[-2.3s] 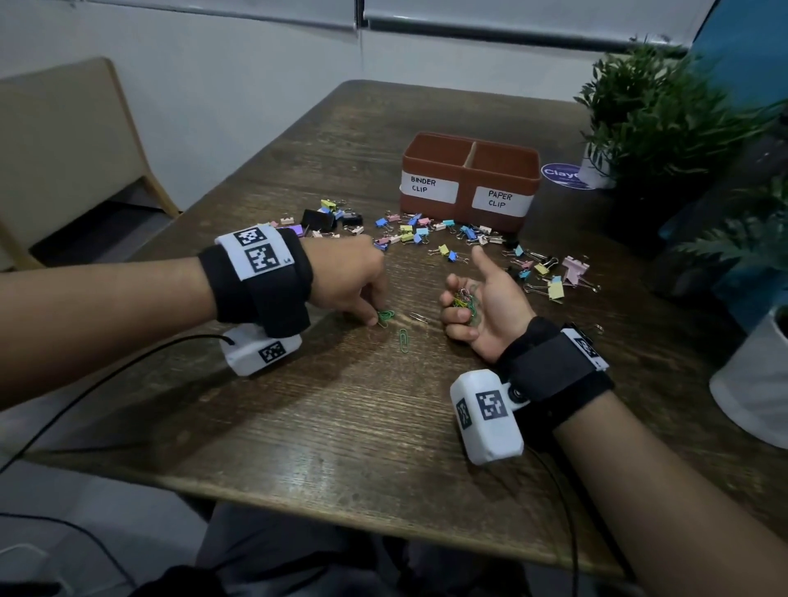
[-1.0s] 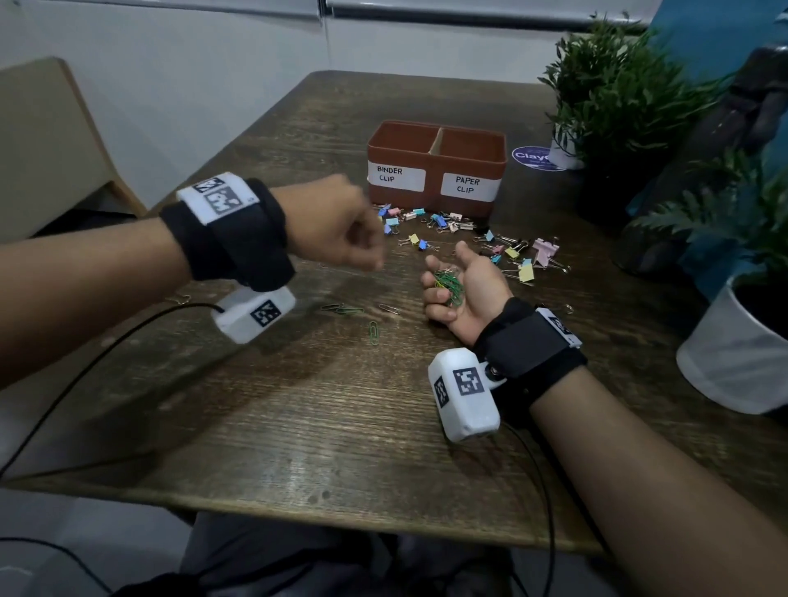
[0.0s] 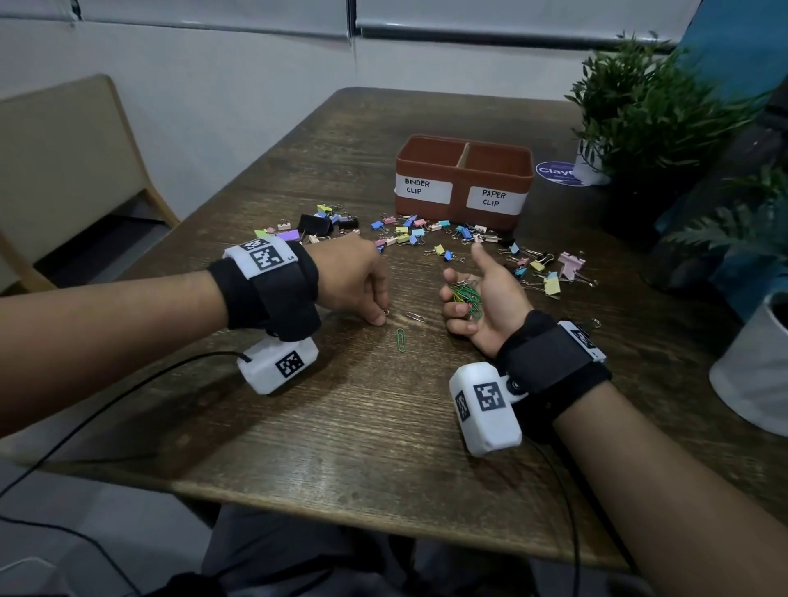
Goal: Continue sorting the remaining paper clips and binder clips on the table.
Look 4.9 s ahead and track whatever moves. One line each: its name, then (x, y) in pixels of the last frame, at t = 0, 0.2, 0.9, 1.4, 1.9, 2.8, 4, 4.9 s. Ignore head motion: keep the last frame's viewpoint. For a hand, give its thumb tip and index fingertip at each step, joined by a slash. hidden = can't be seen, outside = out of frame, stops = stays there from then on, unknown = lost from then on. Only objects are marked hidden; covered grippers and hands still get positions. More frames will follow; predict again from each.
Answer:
bunch of mostly green paper clips: (468, 299) (468, 299) (467, 297) (469, 297) (477, 303) (477, 294) (491, 285) hidden
left hand: (385, 321)/(384, 307) (383, 321)/(378, 313) (403, 342)/(411, 336) (399, 330)/(398, 326) (482, 287)/(487, 275) (409, 317)/(410, 314) (402, 288)/(403, 266) (401, 327)/(402, 266)
right hand: (476, 243)/(448, 277) (476, 243)/(448, 277) (474, 242)/(450, 276) (476, 242)/(451, 277) (505, 244)/(455, 268) (497, 240)/(463, 272) (489, 243)/(485, 269) (477, 125)/(490, 151)

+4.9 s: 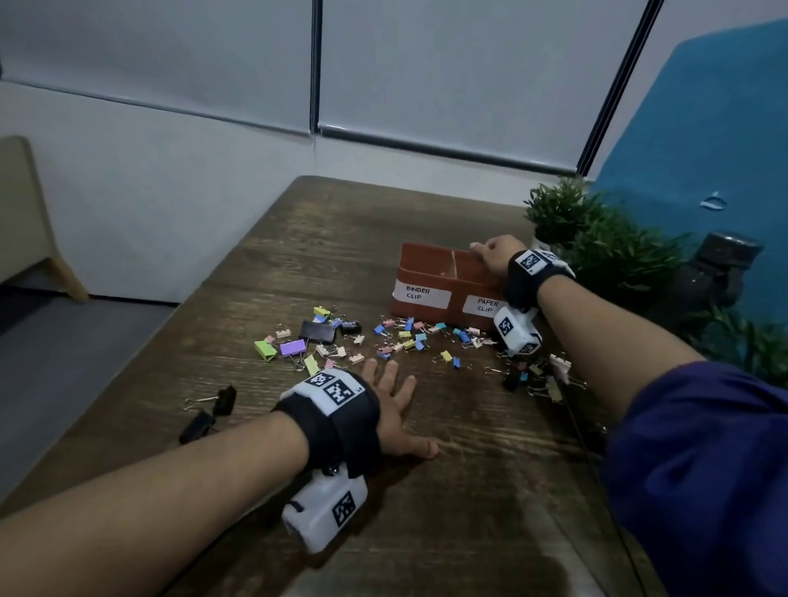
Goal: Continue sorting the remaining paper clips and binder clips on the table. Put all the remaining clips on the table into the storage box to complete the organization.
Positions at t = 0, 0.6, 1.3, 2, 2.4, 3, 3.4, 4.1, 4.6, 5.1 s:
left hand: (433, 451)/(414, 376) (426, 451)/(414, 377) (331, 384)/(328, 367) (358, 428)/(356, 426) (430, 297)/(427, 297) (445, 264)/(456, 261) (347, 356)/(335, 347) (313, 359)/(332, 348) (344, 343)/(328, 358) (352, 377)/(359, 375)
right hand: (468, 242)/(479, 264) (452, 249)/(444, 246) (387, 364)/(376, 359) (400, 375)/(395, 369) (456, 389)/(438, 369) (467, 383)/(443, 373) (424, 395)/(416, 362) (436, 326)/(429, 335) (414, 370)/(429, 357) (427, 371)/(433, 371)

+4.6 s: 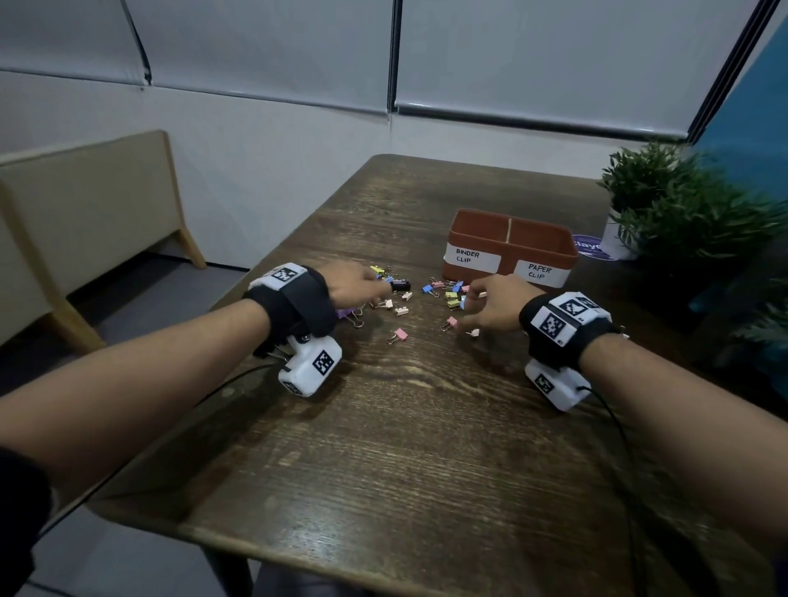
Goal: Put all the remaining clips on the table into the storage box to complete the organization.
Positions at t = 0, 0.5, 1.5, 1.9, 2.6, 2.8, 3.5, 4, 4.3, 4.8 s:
purple binder clip: (343, 313) (343, 313) (343, 313) (349, 312) (286, 281) (262, 301) (303, 335) (402, 193) hidden hidden
black binder clip: (288, 333) (288, 333) (288, 333) (288, 333) (288, 333) (288, 333) (329, 332) (421, 229) (461, 219) hidden
left hand: (388, 290)/(375, 303) (395, 323)/(402, 322) (352, 283)/(342, 285) (362, 326)/(344, 307) (310, 298)/(321, 305) (302, 324)/(287, 326) (319, 345)/(311, 340) (417, 205)/(403, 219) (464, 203)/(443, 212) (501, 162)/(480, 208)
right hand: (453, 323)/(470, 313) (466, 326)/(473, 327) (462, 266)/(460, 291) (447, 333)/(451, 320) (453, 286)/(431, 291) (419, 295)/(436, 299) (417, 276)/(432, 302) (489, 196)/(497, 226) (490, 221)/(494, 232) (504, 192)/(500, 203)

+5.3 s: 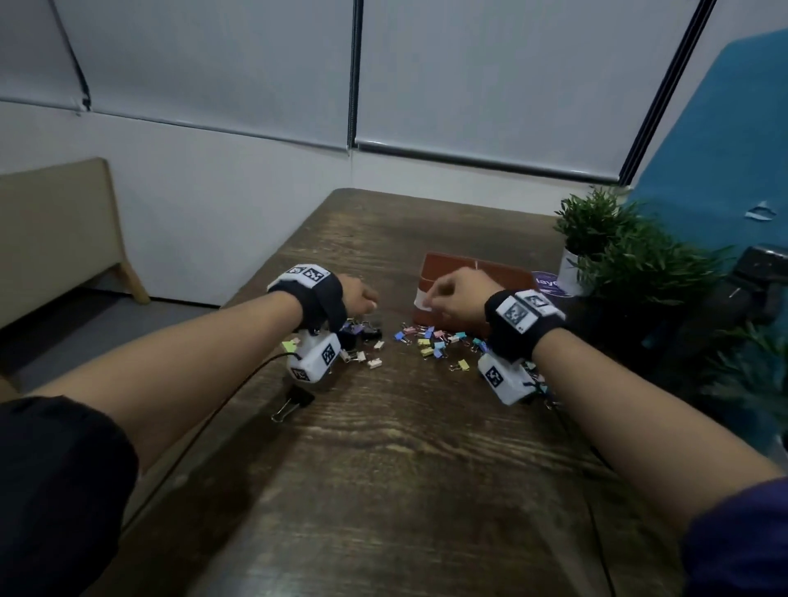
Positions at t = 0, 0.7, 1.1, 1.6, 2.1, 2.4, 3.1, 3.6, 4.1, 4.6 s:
large black binder clip: (346, 341) (346, 341) (346, 341) (346, 341) (346, 341) (346, 341) (346, 341) (346, 341) (347, 366) (372, 304)
left hand: (373, 305)/(376, 300) (379, 373)/(388, 343) (392, 366)/(399, 349) (392, 344)/(395, 343) (399, 316)/(382, 326) (411, 365)/(382, 355) (346, 302)/(349, 316) (335, 347)/(339, 343) (345, 375)/(322, 364) (378, 284)/(361, 312)
right hand: (428, 302)/(425, 305) (421, 372)/(407, 344) (424, 368)/(410, 353) (420, 362)/(429, 354) (427, 363)/(426, 353) (431, 349)/(420, 330) (425, 309)/(440, 330) (398, 384)/(412, 368) (402, 377)/(420, 368) (415, 379)/(413, 364)

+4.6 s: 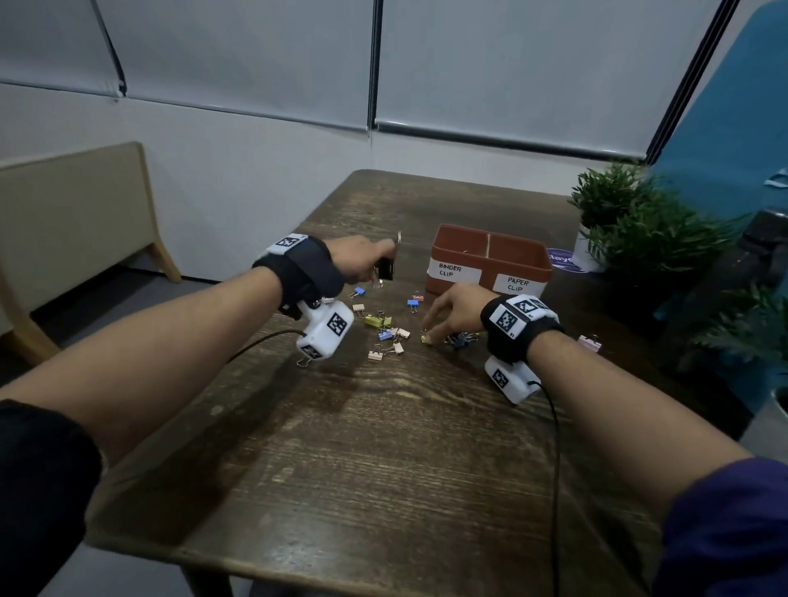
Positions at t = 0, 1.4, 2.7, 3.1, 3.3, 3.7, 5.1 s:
left hand: (391, 247)/(375, 273) (406, 256)/(406, 262) (349, 291)/(365, 276) (388, 318)/(384, 311) (394, 353)/(396, 318) (395, 335)/(402, 321) (333, 255)/(350, 265)
right hand: (424, 338)/(423, 325) (473, 229)/(475, 225) (447, 322)/(428, 305) (457, 344)/(438, 324) (455, 353)/(440, 329) (450, 326)/(445, 329) (456, 291)/(439, 294)

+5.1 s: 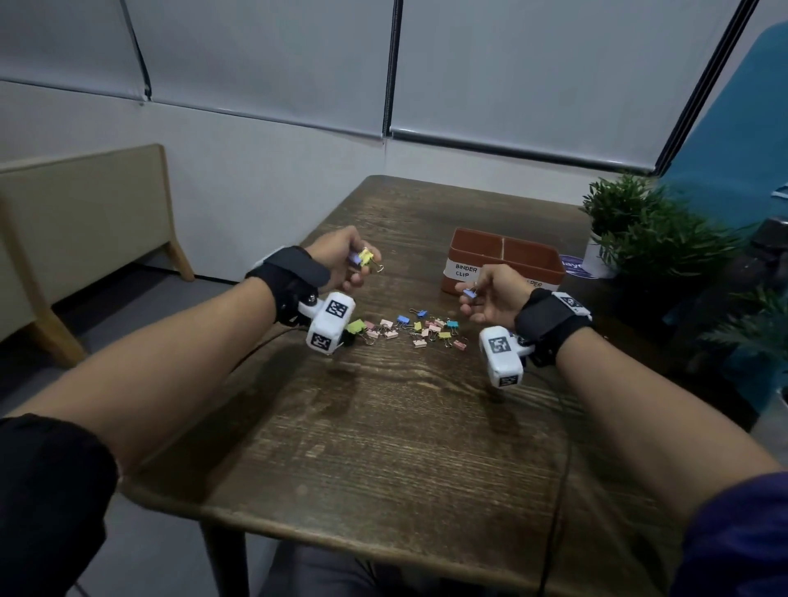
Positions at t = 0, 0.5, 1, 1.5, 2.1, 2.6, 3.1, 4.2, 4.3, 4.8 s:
black binder clip: (347, 337) (347, 337) hidden hidden (410, 237) hidden hidden hidden hidden hidden
pink binder clip: (600, 345) (600, 345) (600, 345) (600, 345) (600, 345) (600, 345) (600, 345) (600, 345) (599, 345) (536, 348)
left hand: (359, 252)/(376, 261) (340, 294)/(331, 306) (367, 349)/(356, 313) (369, 325)/(361, 309) (426, 217)/(412, 226) (487, 224)/(468, 230) (478, 198)/(465, 213) (501, 296)/(519, 296) (508, 303)/(526, 302) (478, 301)/(491, 306)
right hand: (475, 289)/(458, 292) (399, 319)/(406, 307) (381, 339)/(383, 318) (389, 333)/(404, 326) (472, 231)/(483, 231) (494, 236)/(498, 238) (495, 229)/(502, 210) (607, 324)/(590, 316) (608, 342)/(602, 334) (585, 322)/(565, 306)

